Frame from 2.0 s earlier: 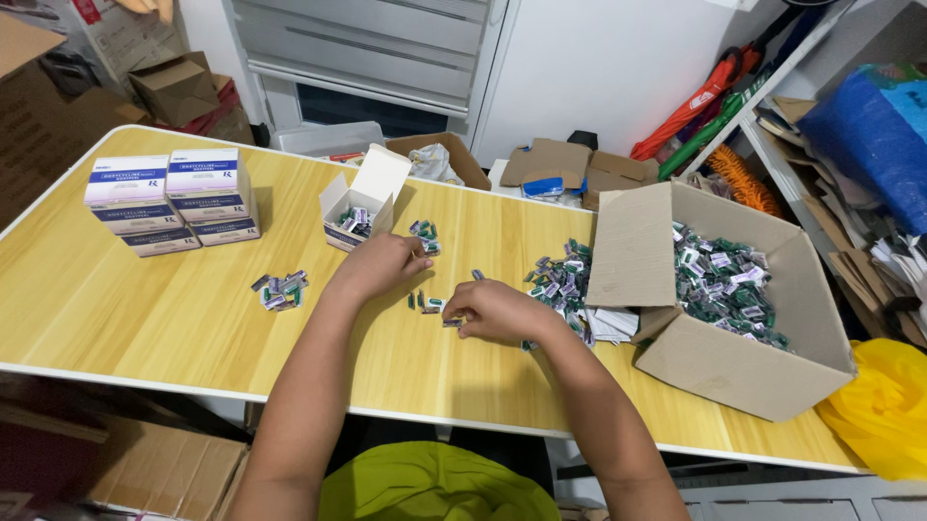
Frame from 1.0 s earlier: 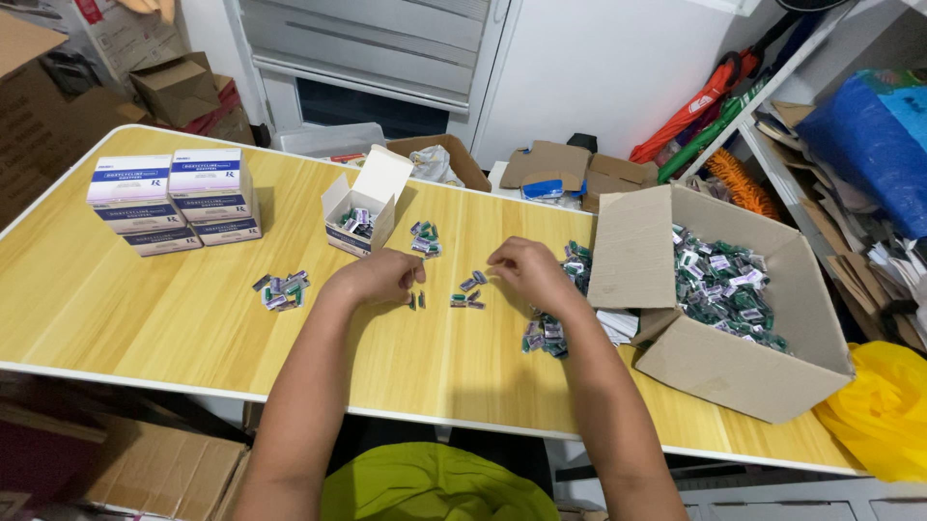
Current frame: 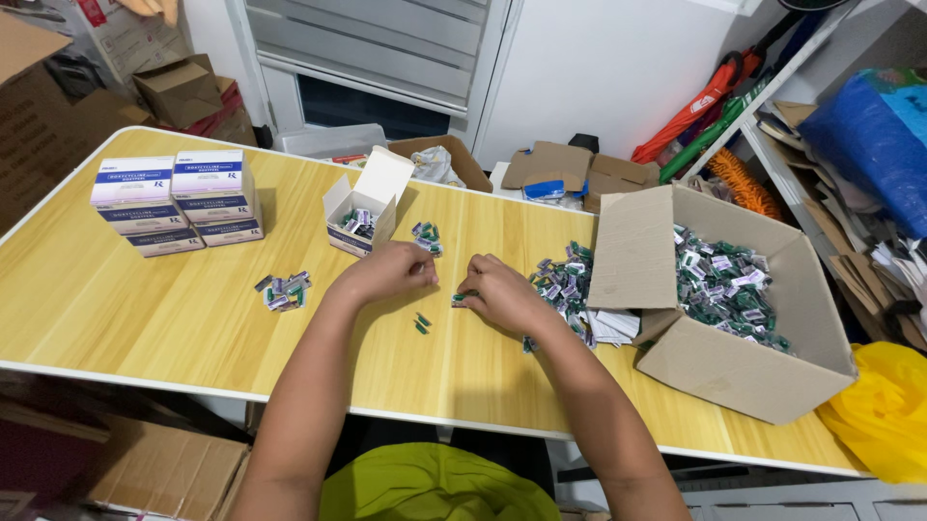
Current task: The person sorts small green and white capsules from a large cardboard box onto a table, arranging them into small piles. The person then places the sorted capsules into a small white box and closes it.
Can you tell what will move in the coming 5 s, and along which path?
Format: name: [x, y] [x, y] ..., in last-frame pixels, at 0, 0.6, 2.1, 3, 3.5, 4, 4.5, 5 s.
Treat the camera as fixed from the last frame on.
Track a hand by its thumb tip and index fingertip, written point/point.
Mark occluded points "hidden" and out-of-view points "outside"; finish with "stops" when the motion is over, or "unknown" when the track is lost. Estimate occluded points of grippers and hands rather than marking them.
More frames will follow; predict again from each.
small bunch of blister capsules: hidden hidden [448, 310] [449, 310] [414, 309] [364, 309] stops
green blister capsule: [458, 298] [445, 314] [445, 314] hidden hidden hidden hidden hidden
green blister capsule: [459, 304] [443, 322] [443, 322] hidden hidden hidden hidden hidden
left hand: [431, 278]/[429, 278] [431, 274]/[420, 268] [431, 274]/[420, 268] [472, 333]/[454, 275] [375, 304]/[370, 297] [442, 277]/[430, 270] [481, 298]/[482, 295] [469, 298]/[473, 295]
right hand: [464, 306]/[462, 294] [482, 308]/[479, 300] [495, 286]/[493, 283] [490, 267]/[480, 261] [534, 262]/[530, 258] [517, 283]/[510, 276] [552, 287]/[539, 281] [516, 291]/[512, 287]

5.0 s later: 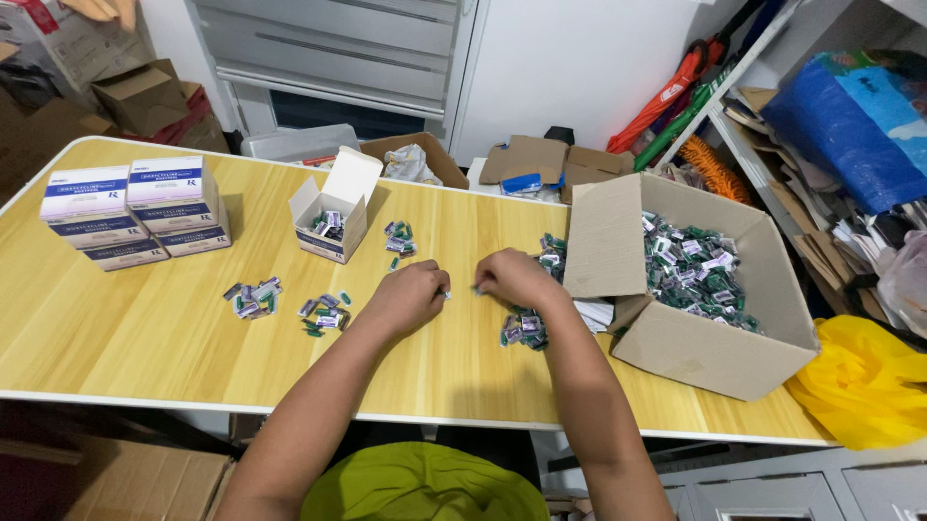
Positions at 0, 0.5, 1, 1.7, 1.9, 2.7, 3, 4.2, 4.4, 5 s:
green blister capsule: [446, 295] [447, 305] [447, 305] [447, 305] [447, 305] [442, 299] [440, 297] [458, 360] stops
green blister capsule: [477, 288] [465, 304] [465, 304] [465, 304] [465, 304] [465, 304] [465, 304] [465, 304] [458, 351] [458, 351]
left hand: [437, 295]/[441, 292] [427, 281]/[434, 275] [433, 282]/[439, 276] [442, 288]/[441, 280] [448, 280]/[455, 272] [446, 279]/[447, 270] [435, 304]/[436, 294] [442, 322]/[445, 325] [446, 344]/[450, 349] [428, 284]/[434, 286]
right hand: [484, 286]/[481, 282] [525, 276]/[516, 263] [485, 282]/[485, 278] [488, 256]/[487, 248] [487, 267]/[481, 261] [465, 309]/[463, 299] [484, 291]/[484, 281] [464, 285]/[466, 283] [466, 284]/[466, 283] [465, 298]/[455, 296]

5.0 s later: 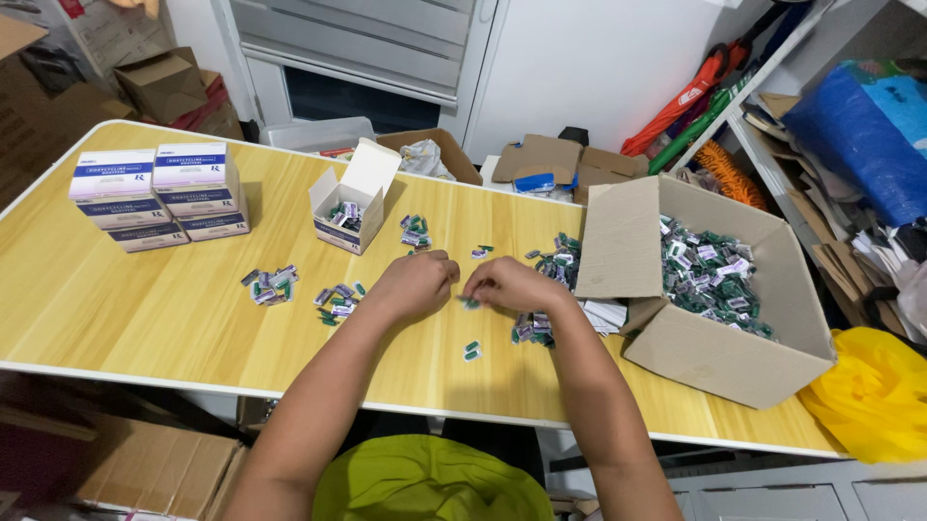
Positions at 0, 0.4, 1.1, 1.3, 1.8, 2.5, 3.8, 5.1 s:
green blister capsule: [465, 298] [455, 326] [455, 326] [455, 326] [455, 326] [451, 340] [439, 349] [439, 349]
green blister capsule: [472, 304] [466, 312] [466, 312] [466, 312] [451, 322] hidden [437, 338] [437, 338]
left hand: [444, 279]/[450, 281] [440, 274]/[447, 276] [440, 332]/[453, 317] [451, 326]/[473, 307] [447, 331]/[447, 320] [446, 354]/[446, 334] [459, 291]/[453, 282] [454, 286]/[448, 275]
right hand: [480, 295]/[470, 292] [490, 262]/[481, 245] [475, 290]/[465, 277] [480, 288]/[475, 277] [480, 287]/[475, 279] [480, 289]/[475, 279] [528, 270]/[524, 266] [480, 272]/[483, 266]

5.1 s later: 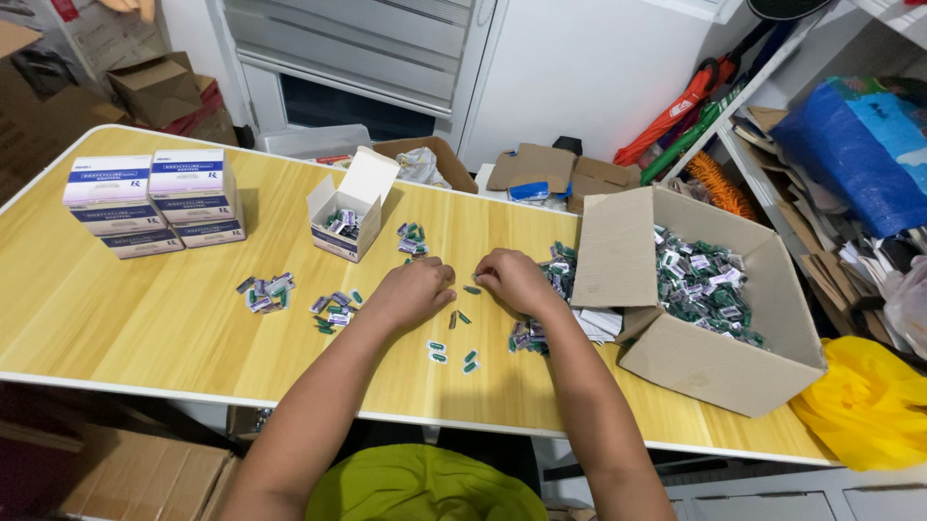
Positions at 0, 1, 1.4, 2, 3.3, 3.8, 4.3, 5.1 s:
right hand: [478, 280]/[481, 275] [476, 295]/[471, 280] [476, 287]/[471, 284] [475, 287]/[469, 284] [479, 294]/[474, 286] [479, 300]/[474, 294] [472, 369]/[459, 350] [463, 321]/[457, 315]

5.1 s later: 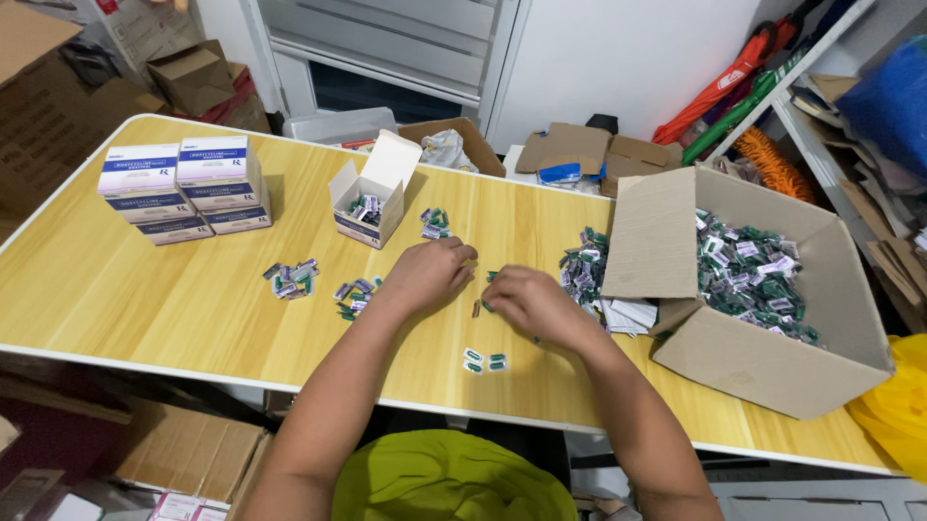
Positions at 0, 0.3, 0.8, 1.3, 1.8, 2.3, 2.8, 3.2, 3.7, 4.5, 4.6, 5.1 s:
green blister capsule: [488, 307] [480, 315] [467, 330] stops
pair of green blister capsules: [492, 275] [492, 275] [494, 278] [482, 328] stops
green blister capsule: hidden hidden hidden hidden hidden [532, 323] [532, 328] [515, 292] [508, 291] [496, 290] [495, 289] [486, 291]
right hand: [489, 312]/[484, 305] [467, 329]/[464, 318] [501, 284]/[490, 267] [557, 315]/[544, 303] [530, 313]/[524, 308] [559, 332]/[557, 319] [539, 339]/[529, 321] [523, 328]/[514, 298] [525, 312]/[511, 285] [506, 288]/[504, 280] [503, 292]/[506, 283] [487, 299]/[496, 291]

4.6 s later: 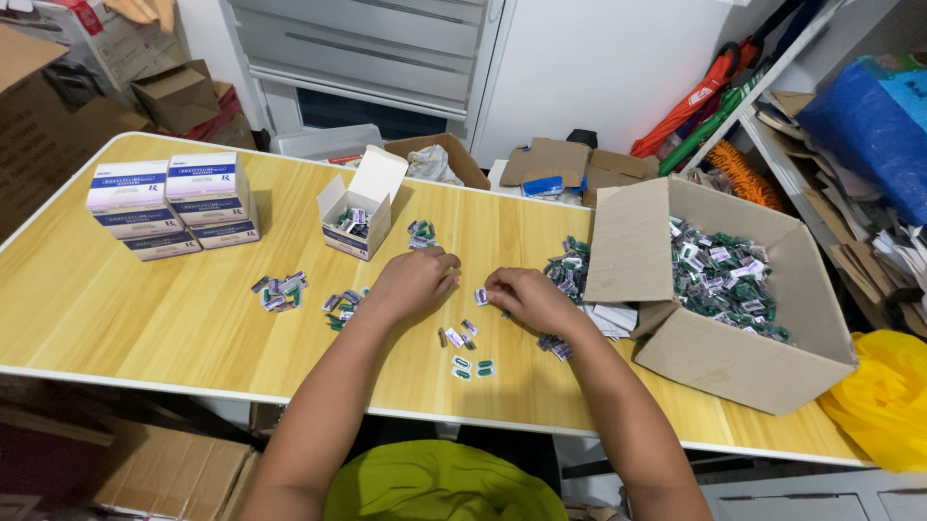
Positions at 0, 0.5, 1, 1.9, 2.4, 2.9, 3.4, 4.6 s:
green blister capsule: hidden hidden hidden [509, 310] [479, 313] [469, 307] stops
right hand: [488, 299]/[491, 290] [473, 306]/[482, 298] [488, 296]/[484, 294] [517, 316]/[505, 306] [484, 323]/[484, 310] [474, 323]/[470, 317] [484, 332]/[480, 328] [477, 340]/[469, 337]

